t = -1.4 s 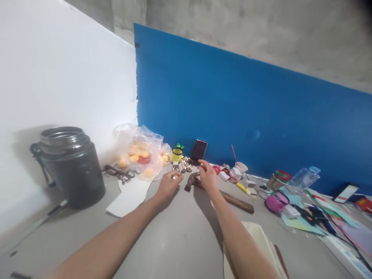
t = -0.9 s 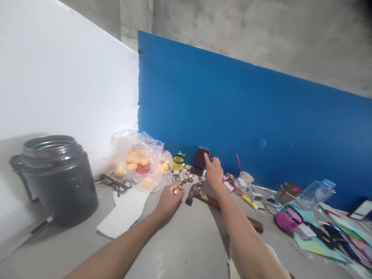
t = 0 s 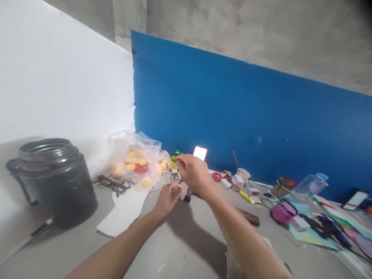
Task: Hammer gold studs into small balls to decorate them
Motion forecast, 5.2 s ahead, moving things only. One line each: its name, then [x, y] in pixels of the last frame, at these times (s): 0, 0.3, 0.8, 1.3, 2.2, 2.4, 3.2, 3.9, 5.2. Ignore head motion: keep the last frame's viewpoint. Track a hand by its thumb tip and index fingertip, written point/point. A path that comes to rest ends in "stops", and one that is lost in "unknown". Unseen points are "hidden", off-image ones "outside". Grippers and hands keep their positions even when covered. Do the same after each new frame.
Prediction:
small gold-studded ball: [174, 187] [174, 187] [181, 198] [182, 199] [181, 189] [182, 190] [179, 191] [176, 192] [176, 187]
right hand: [180, 163]/[174, 163] [176, 183]/[172, 187] [186, 190]/[183, 189] [186, 192]/[185, 192] [190, 192]/[191, 192] [190, 192]/[191, 192] [163, 182]/[166, 183] [184, 190]/[183, 189] [187, 184]/[187, 186]

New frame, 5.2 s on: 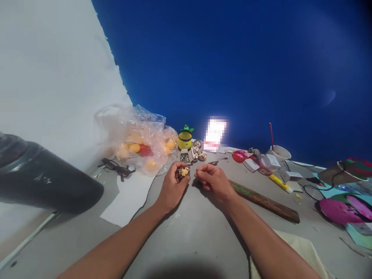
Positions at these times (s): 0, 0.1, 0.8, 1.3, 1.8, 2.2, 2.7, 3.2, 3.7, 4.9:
small gold-studded ball: [184, 172] [185, 173] [184, 175] [187, 176] [187, 180] [188, 179] [188, 181] stops
left hand: [190, 177]/[186, 167] [191, 178]/[186, 166] [192, 179]/[187, 169] [193, 179]/[190, 171] [195, 182]/[193, 176] [194, 182]/[193, 177] [196, 183]/[194, 180] [194, 184]/[193, 180] [196, 185]/[192, 184] [192, 185]/[191, 185]
right hand: [196, 171]/[197, 172] [196, 172]/[197, 172] [197, 177]/[198, 174] [194, 180]/[195, 177] [190, 184]/[193, 181] [189, 184]/[192, 182] [189, 185]/[192, 183] [189, 187]/[192, 182] [188, 190]/[191, 186] [188, 189]/[191, 186]

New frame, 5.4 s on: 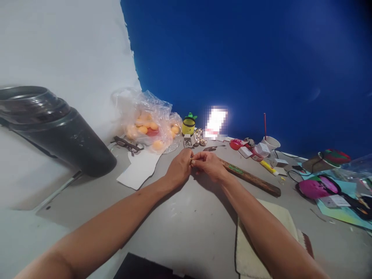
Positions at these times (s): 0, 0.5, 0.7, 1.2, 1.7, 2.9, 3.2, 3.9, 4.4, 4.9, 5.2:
wooden-handled claw hammer: [238, 172] [238, 172] [238, 172] [238, 172] [238, 172] [240, 157] [238, 157] [240, 162] [243, 164] [242, 166] [249, 163]
small gold-studded ball: [191, 161] [190, 158] [190, 159] [189, 158] [186, 148] [187, 152] [188, 151] [190, 150] [189, 154] [191, 151] [192, 151]
left hand: [192, 162]/[192, 162] [196, 162]/[194, 159] [197, 163]/[195, 160] [195, 155]/[194, 153] [187, 142]/[188, 144] [193, 160]/[192, 151] [194, 159]/[193, 149] [196, 156]/[194, 145] [196, 161]/[195, 147] [198, 157]/[193, 144] [196, 154]/[195, 146]
right hand: [190, 164]/[192, 162] [192, 158]/[196, 160] [190, 160]/[196, 161] [200, 149]/[203, 151] [207, 151]/[205, 150] [205, 146]/[207, 143] [207, 145]/[208, 141] [209, 145]/[209, 140] [207, 148]/[208, 141] [210, 145]/[211, 143] [213, 143]/[214, 137]

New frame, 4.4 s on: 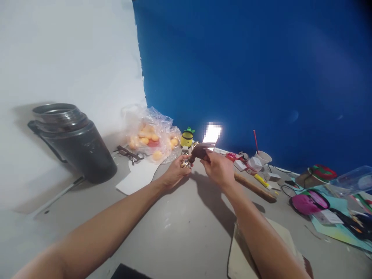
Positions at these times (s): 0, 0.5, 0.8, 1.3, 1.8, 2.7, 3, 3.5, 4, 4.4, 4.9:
wooden-handled claw hammer: [235, 176] [235, 178] [240, 175] [239, 180] [240, 179] [242, 187] [240, 187] stops
small gold-studded ball: [186, 164] [188, 162] [188, 162] [188, 166] [187, 165] [184, 163] [174, 158] [175, 158] hidden hidden hidden
left hand: [192, 172]/[191, 159] [194, 168]/[190, 156] [192, 165]/[192, 158] [193, 171]/[194, 158] [190, 173]/[193, 156] [187, 168]/[188, 160] [180, 162]/[177, 157] [186, 156]/[185, 161] [189, 155]/[186, 155] [186, 153]/[185, 153] [187, 151]/[187, 151]
right hand: [203, 160]/[203, 154] [205, 157]/[206, 155] [208, 155]/[209, 149] [205, 161]/[207, 161] [204, 160]/[205, 157] [207, 173]/[208, 173] [210, 161]/[209, 163] [206, 161]/[207, 163] stops

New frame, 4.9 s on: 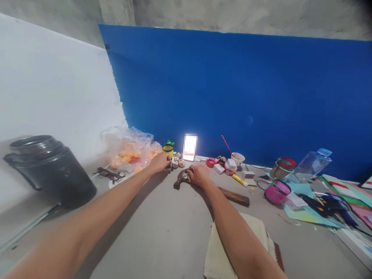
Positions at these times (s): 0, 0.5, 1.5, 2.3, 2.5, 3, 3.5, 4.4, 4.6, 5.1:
left hand: [169, 163]/[169, 163] [173, 174]/[170, 173] [174, 182]/[174, 172] [175, 182]/[172, 179] [175, 183]/[174, 179] [176, 184]/[172, 179] [175, 183]/[172, 181] [172, 185]/[170, 185] stops
right hand: [188, 170]/[189, 173] [169, 175]/[171, 175] [175, 172]/[179, 171] [167, 179]/[171, 179] [166, 181]/[171, 181] [168, 177]/[173, 179] [166, 180]/[171, 181] [164, 183]/[169, 183] stops

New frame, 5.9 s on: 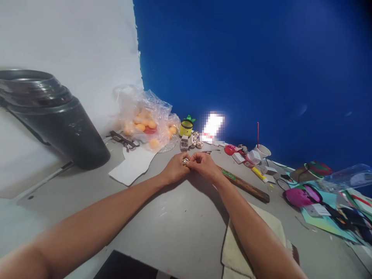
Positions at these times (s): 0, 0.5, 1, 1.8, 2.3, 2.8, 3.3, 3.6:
wooden-handled claw hammer: [232, 178] [232, 178] [234, 178] [234, 163] [233, 166] [237, 163] [233, 164] [240, 174]
small gold-studded ball: [185, 161] [187, 161] [183, 155] [183, 154] [181, 155] [182, 153] [180, 154] [183, 154]
left hand: [191, 168]/[189, 165] [192, 155]/[192, 156] [186, 152]/[189, 149] [190, 162]/[190, 152] stops
right hand: [185, 163]/[191, 165] [195, 150]/[200, 157] [203, 165]/[209, 162] [205, 148]/[204, 146] [204, 149]/[203, 144] [205, 147]/[205, 142] [203, 150]/[203, 146] [209, 154]/[212, 156]

